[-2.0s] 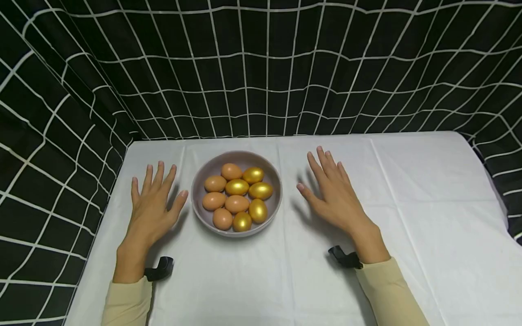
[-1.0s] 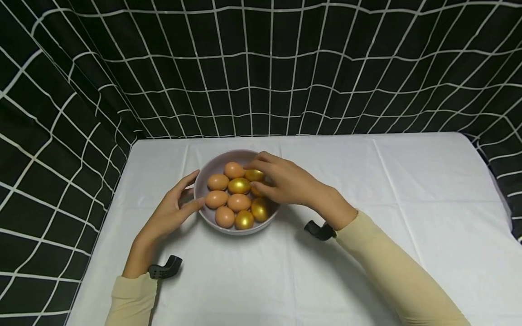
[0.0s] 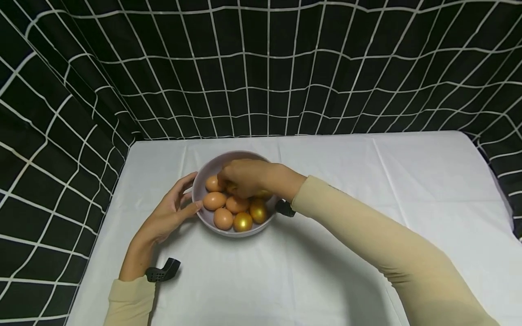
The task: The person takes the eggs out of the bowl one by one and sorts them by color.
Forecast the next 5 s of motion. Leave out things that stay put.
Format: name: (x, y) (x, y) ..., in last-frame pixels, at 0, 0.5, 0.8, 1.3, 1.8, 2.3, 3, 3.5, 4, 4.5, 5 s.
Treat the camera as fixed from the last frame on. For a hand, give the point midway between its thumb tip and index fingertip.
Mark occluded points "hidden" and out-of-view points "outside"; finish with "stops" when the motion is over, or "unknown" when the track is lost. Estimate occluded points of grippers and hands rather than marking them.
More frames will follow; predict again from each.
golden egg: (236, 188) (235, 189) (235, 188) (234, 187) (237, 174) (259, 159) (288, 160) (292, 165) (297, 170) (295, 171) (293, 172)
right hand: (243, 188) (247, 194) (245, 194) (245, 191) (247, 174) (270, 159) (296, 159) (300, 163) (302, 167) (302, 168) (297, 167)

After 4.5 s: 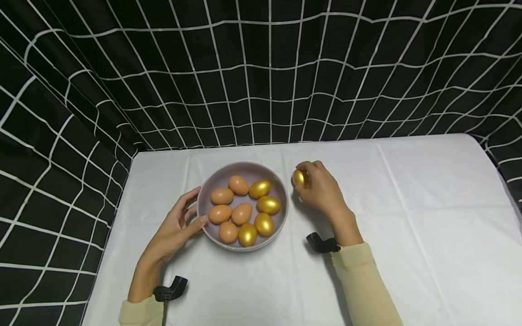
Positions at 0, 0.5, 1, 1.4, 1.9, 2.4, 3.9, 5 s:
golden egg: (259, 188) (259, 188) (259, 188) (259, 188) hidden hidden (256, 181) (300, 169)
right hand: (306, 175) (301, 175) (295, 167) (268, 169) (260, 187) (265, 194) (266, 183) (310, 169)

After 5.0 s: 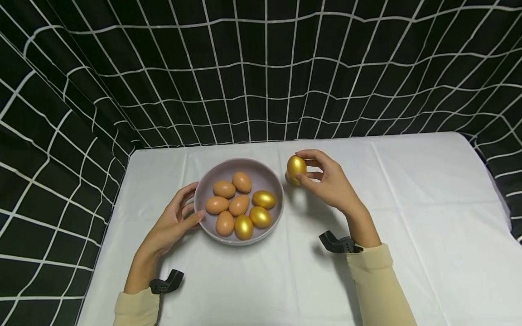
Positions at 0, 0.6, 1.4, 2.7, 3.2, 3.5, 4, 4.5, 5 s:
golden egg: (296, 166) (306, 162) (312, 169) (306, 171) stops
right hand: (305, 166) (313, 161) (317, 166) (313, 162) (290, 163) (276, 173) (263, 190) (266, 200) (267, 198)

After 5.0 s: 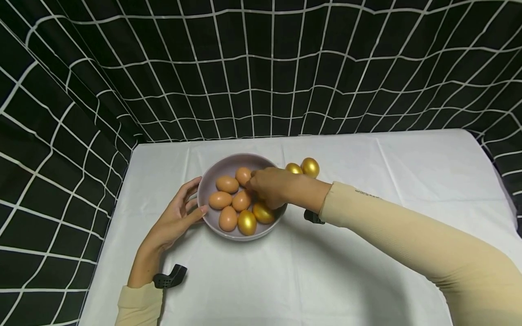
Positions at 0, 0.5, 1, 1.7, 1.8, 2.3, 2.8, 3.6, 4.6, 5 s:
golden egg: hidden (262, 192) (252, 186) (268, 172) (271, 169) (301, 158) (321, 160) (328, 165) stops
right hand: (271, 194) (271, 193) (262, 185) (277, 171) (280, 169) (307, 160) (324, 158) (329, 163) (314, 154) (293, 162)

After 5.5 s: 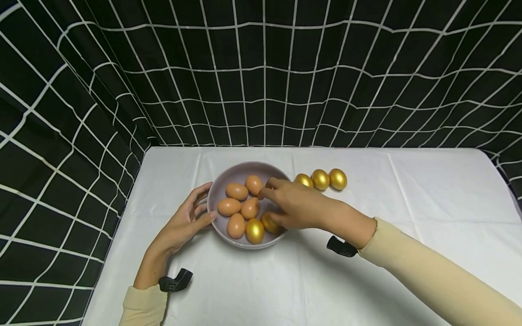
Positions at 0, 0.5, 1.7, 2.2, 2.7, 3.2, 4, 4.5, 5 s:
golden egg: (272, 222) (270, 221) (268, 201) (292, 188) (307, 185) (348, 174) (356, 176) stops
right hand: (277, 203) (275, 218) (279, 199) (300, 188) (315, 184) (351, 172) (357, 174) (356, 176) (340, 169)

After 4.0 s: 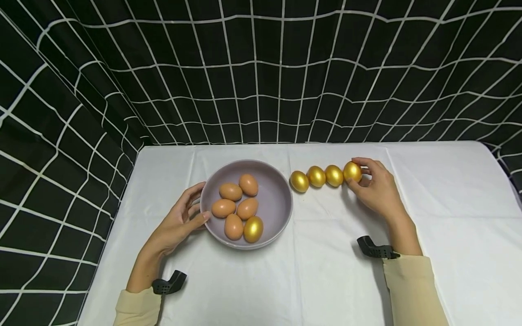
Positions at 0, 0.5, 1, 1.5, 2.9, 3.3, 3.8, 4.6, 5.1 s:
golden egg: (254, 229) (254, 229) (254, 229) (254, 229) (251, 227) (252, 225) (256, 207) (314, 172) (338, 167)
right hand: (354, 170) (353, 173) (336, 166) (284, 194) (262, 226) (264, 225) (267, 204) (322, 174) (345, 166)

